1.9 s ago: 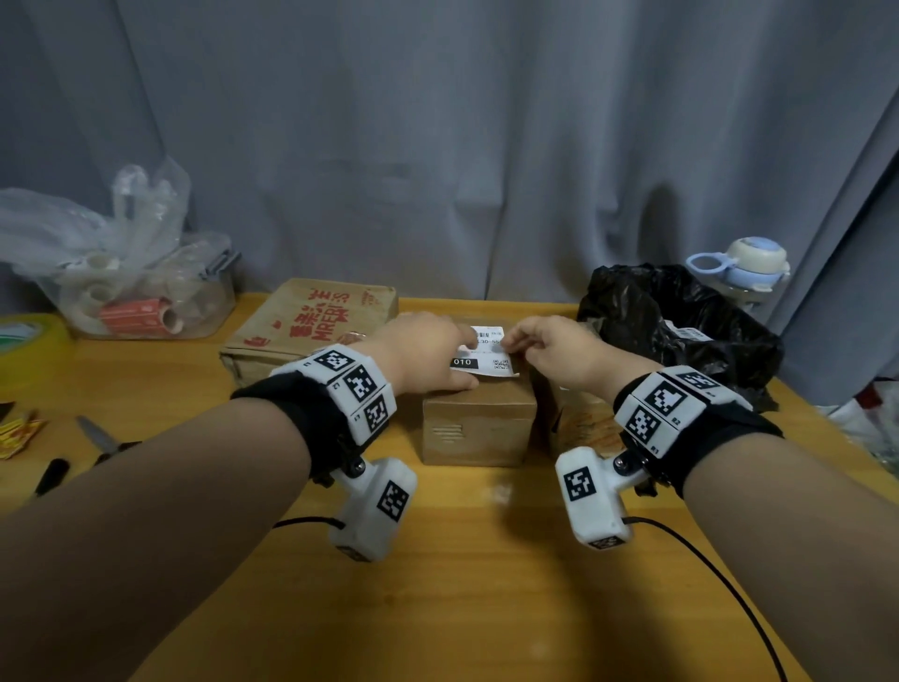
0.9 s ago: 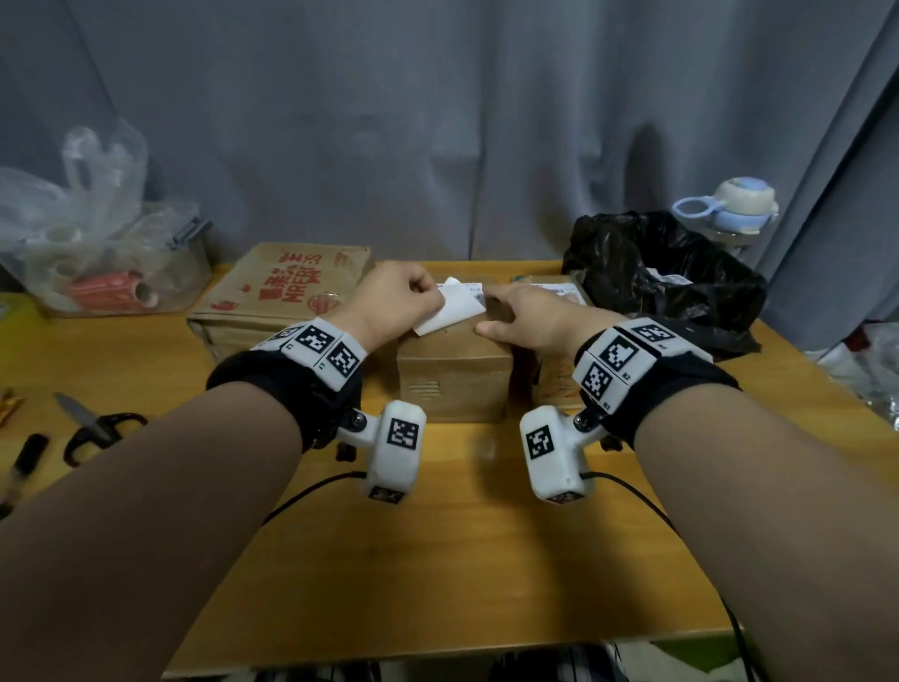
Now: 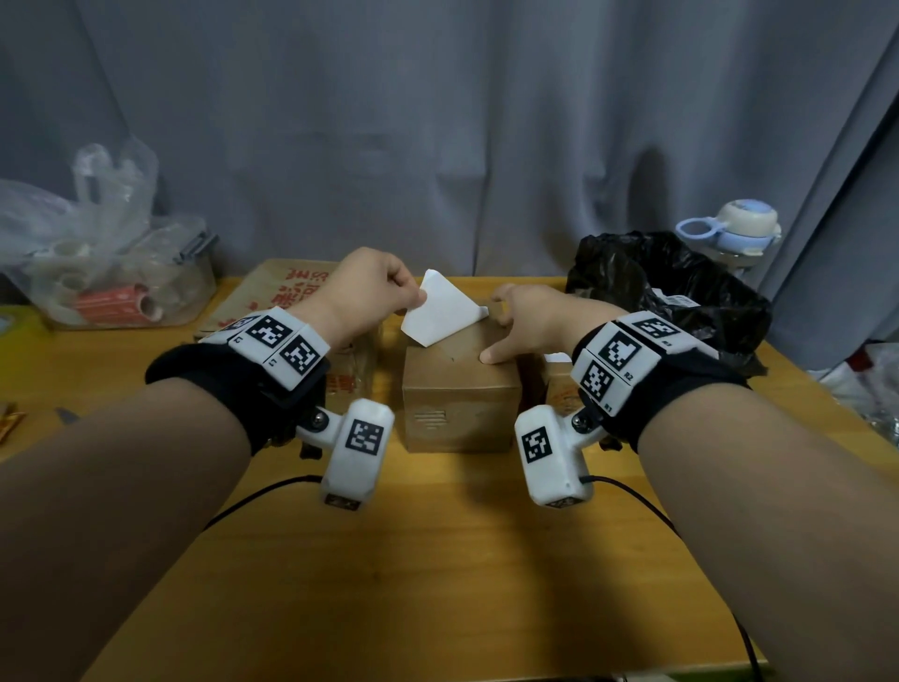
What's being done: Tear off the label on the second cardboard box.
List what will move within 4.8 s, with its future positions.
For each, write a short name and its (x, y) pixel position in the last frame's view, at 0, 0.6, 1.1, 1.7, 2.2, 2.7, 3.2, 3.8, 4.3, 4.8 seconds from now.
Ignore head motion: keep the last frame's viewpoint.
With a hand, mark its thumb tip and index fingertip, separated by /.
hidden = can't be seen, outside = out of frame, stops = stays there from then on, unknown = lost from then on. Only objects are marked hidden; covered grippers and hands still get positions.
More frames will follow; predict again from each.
white shipping label: (441, 309) (455, 320) (454, 304) (453, 309) (452, 307) (460, 296) (467, 238) (514, 300) (550, 435) (514, 514)
left hand: (425, 290)/(416, 296) (452, 318)/(449, 297) (439, 338)/(407, 300) (448, 347)/(425, 330) (438, 339)/(427, 310) (447, 333)/(426, 317) (448, 341)/(422, 319) (449, 317)/(439, 313) (459, 386)/(452, 381) (435, 361)/(429, 355)
right hand: (479, 360)/(493, 302) (463, 337)/(469, 275) (467, 285)/(476, 282) (460, 299)/(462, 297) (441, 307)/(469, 299) (463, 282)/(477, 283) (478, 232)/(499, 230) (518, 297)/(532, 285) (542, 486)/(551, 418) (480, 460)/(501, 457)

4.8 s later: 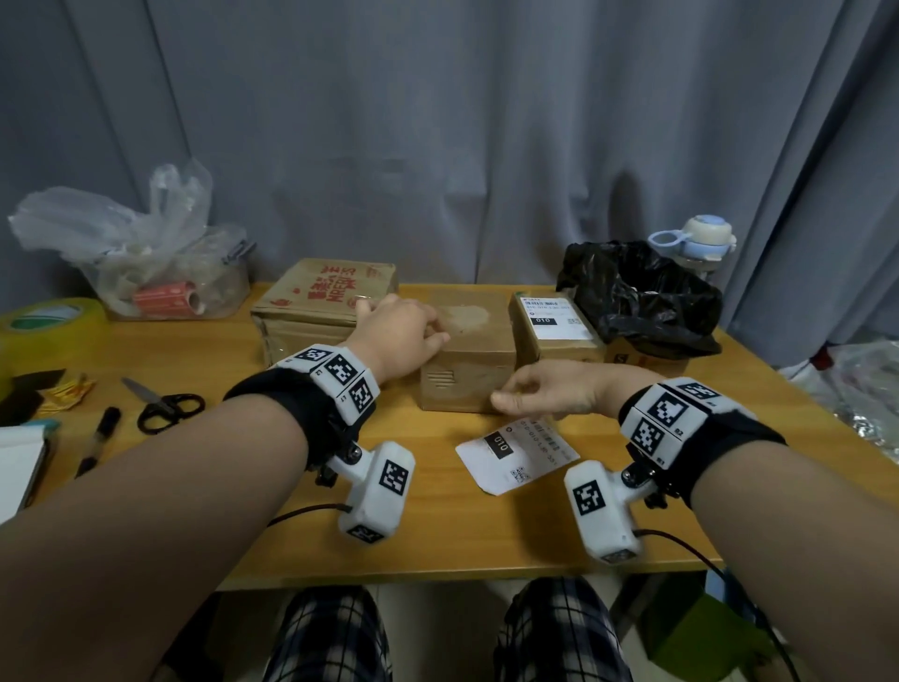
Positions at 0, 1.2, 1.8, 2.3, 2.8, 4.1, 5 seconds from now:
left hand: (447, 329)/(441, 328) (439, 335)/(433, 298) (439, 337)/(430, 301) (446, 339)/(438, 305) (472, 332)/(432, 315) (488, 331)/(460, 291) (485, 327)/(468, 337)
right hand: (484, 398)/(500, 408) (443, 319)/(437, 304) (455, 331)/(442, 310) (445, 332)/(439, 310) (468, 329)/(473, 301) (477, 325)/(473, 303) (534, 307)/(525, 320)

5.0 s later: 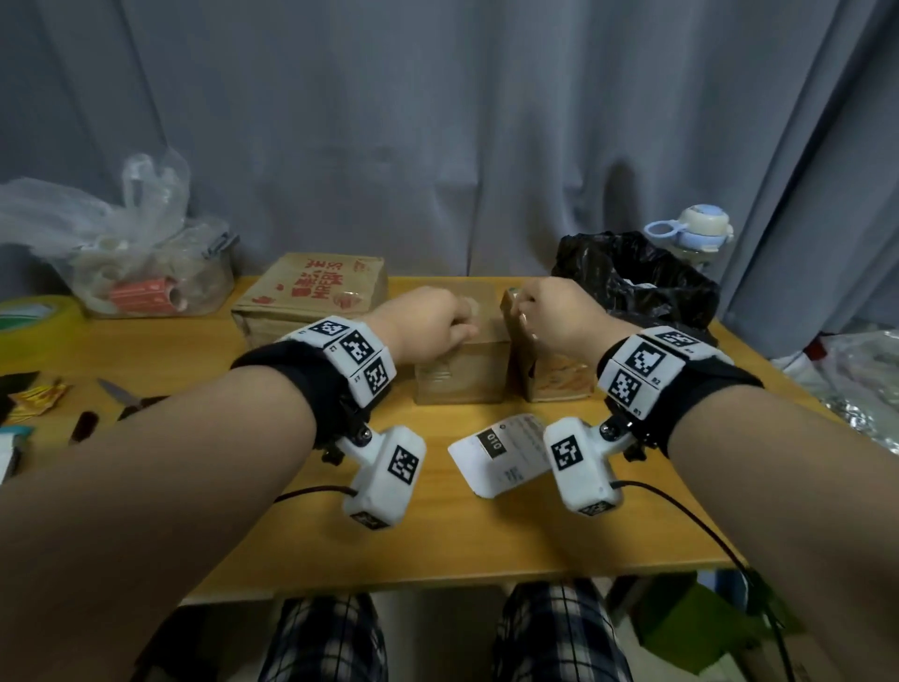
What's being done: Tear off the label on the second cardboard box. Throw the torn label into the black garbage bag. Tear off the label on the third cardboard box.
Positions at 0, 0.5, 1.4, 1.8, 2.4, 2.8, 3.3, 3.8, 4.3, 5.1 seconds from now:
white shipping label: (501, 454) (515, 457) (528, 332) (539, 270) (634, 241) (623, 254) (624, 264) (625, 274) stops
white shipping label: (546, 308) (546, 308) (546, 308) (546, 308) (546, 308) (532, 319) (529, 319) (523, 337) (528, 335) (511, 336)
small narrow cardboard box with orange print: (552, 366) (552, 366) (552, 366) (552, 366) (561, 345) (543, 339) (540, 340) (538, 364) (536, 365) (509, 365)
left hand: (476, 325)/(459, 336) (523, 435)/(495, 416) (510, 305)/(510, 286) (517, 273)/(521, 260) (564, 301)/(539, 289) (545, 334)/(526, 308) (539, 337)/(522, 310) (525, 350)/(516, 329) (543, 368)/(531, 341) (514, 362)/(513, 334)
right hand: (527, 303)/(518, 316) (541, 419)/(557, 431) (546, 297)/(545, 308) (540, 264)/(552, 256) (659, 232)/(639, 226) (615, 272)/(623, 266) (606, 242)/(605, 233) (545, 359)/(537, 340) (554, 348)/(542, 349) (535, 346)/(531, 351)

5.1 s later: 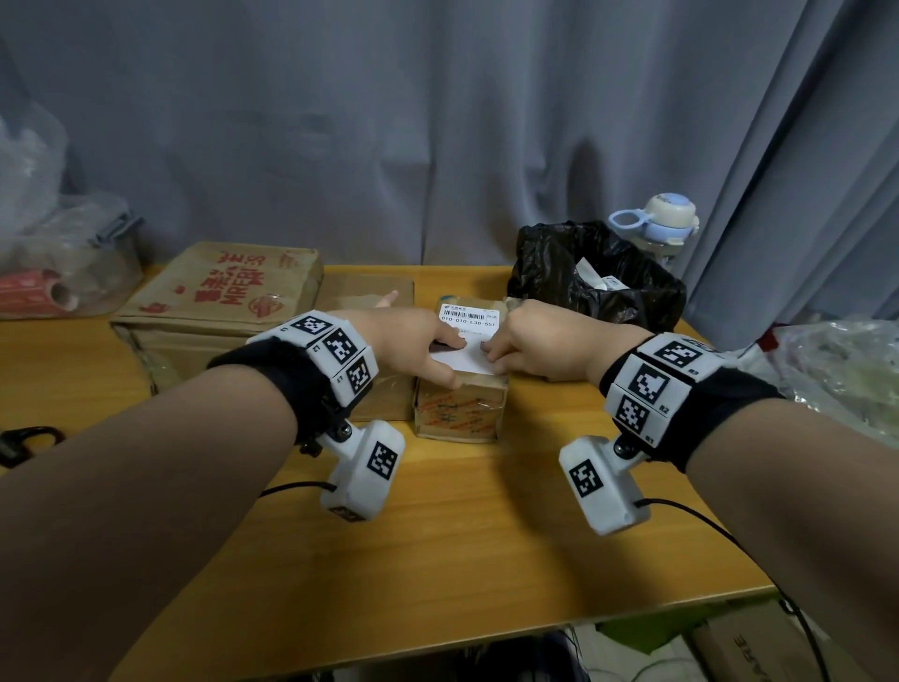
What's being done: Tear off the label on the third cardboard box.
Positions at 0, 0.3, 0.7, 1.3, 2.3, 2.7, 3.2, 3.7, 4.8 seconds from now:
left hand: (466, 378)/(467, 341) (476, 361)/(466, 341) (477, 361)/(465, 343) (477, 363)/(464, 341) (472, 363)/(467, 341) (469, 363)/(460, 340) (463, 366)/(454, 338) (461, 369)/(455, 340) (461, 373)/(452, 339)
right hand: (490, 359)/(487, 362) (487, 365)/(490, 366) (487, 365)/(491, 369) (485, 366)/(489, 368) (492, 367)/(493, 368) (485, 354)/(488, 353) (487, 364)/(486, 360) (487, 346)/(491, 353) (474, 341)/(484, 339)

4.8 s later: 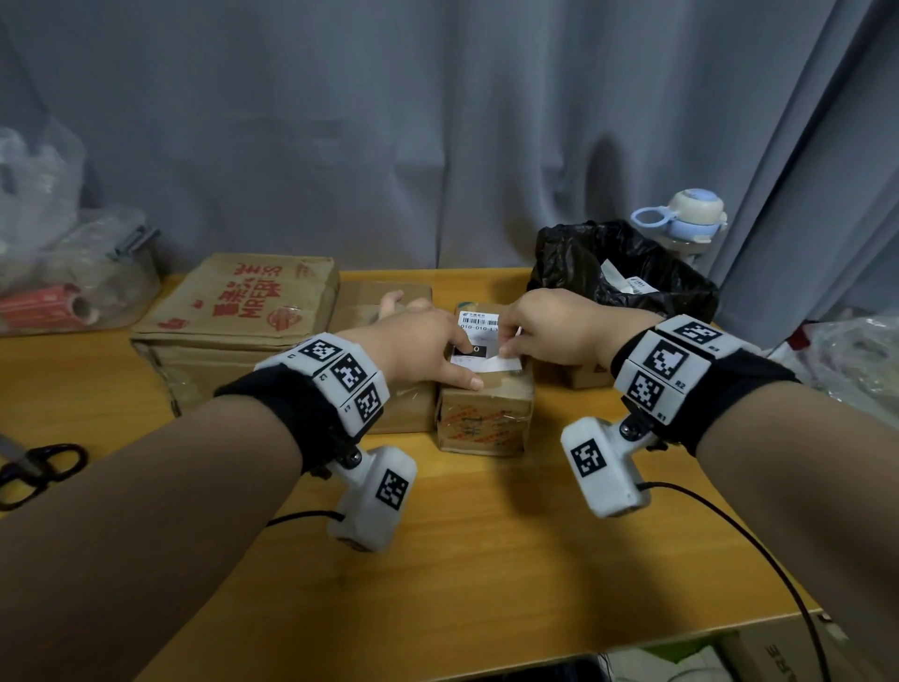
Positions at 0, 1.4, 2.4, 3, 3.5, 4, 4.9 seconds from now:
white shipping label: (483, 342) (484, 342) (480, 341) (481, 339) (482, 338) (462, 331) (481, 338)
left hand: (485, 384)/(473, 348) (484, 382)/(473, 350) (484, 384)/(471, 348) (483, 387)/(469, 335) (487, 382)/(475, 316) (472, 362)/(456, 338) (469, 379)/(459, 304)
right hand: (497, 350)/(507, 349) (486, 328)/(494, 333) (481, 341)/(494, 345) (485, 330)/(494, 340) (490, 330)/(489, 333) (457, 357)/(480, 352) (472, 323)/(504, 337)

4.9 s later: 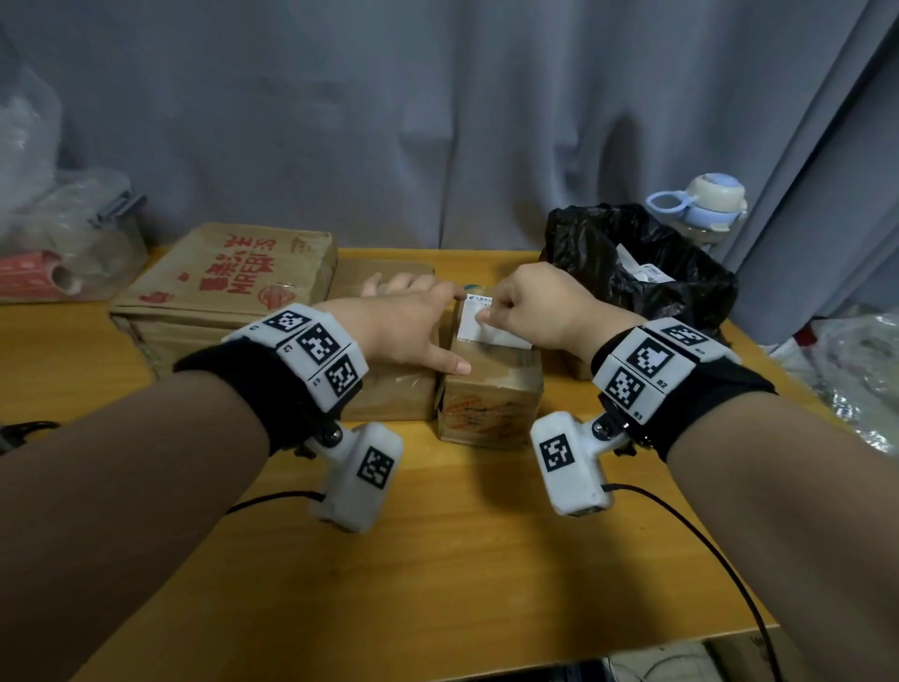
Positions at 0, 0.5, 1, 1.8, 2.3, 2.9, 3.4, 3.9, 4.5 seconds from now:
white shipping label: (487, 323) (493, 319) (496, 321) (499, 317) (499, 314) (501, 311) (506, 308) stops
left hand: (473, 367)/(464, 287) (474, 365)/(459, 331) (476, 364)/(457, 350) (479, 360)/(455, 347) (479, 359)/(449, 353) (486, 365)/(445, 357) (486, 368)/(451, 354) (516, 361)/(472, 329) (513, 367)/(476, 333)
right hand: (477, 308)/(511, 323) (487, 298)/(506, 318) (484, 301)/(526, 308) (494, 287)/(524, 307) (502, 281)/(521, 292) (497, 280)/(525, 298) (513, 275)/(529, 291) (516, 273)/(518, 294) (511, 271)/(532, 286)

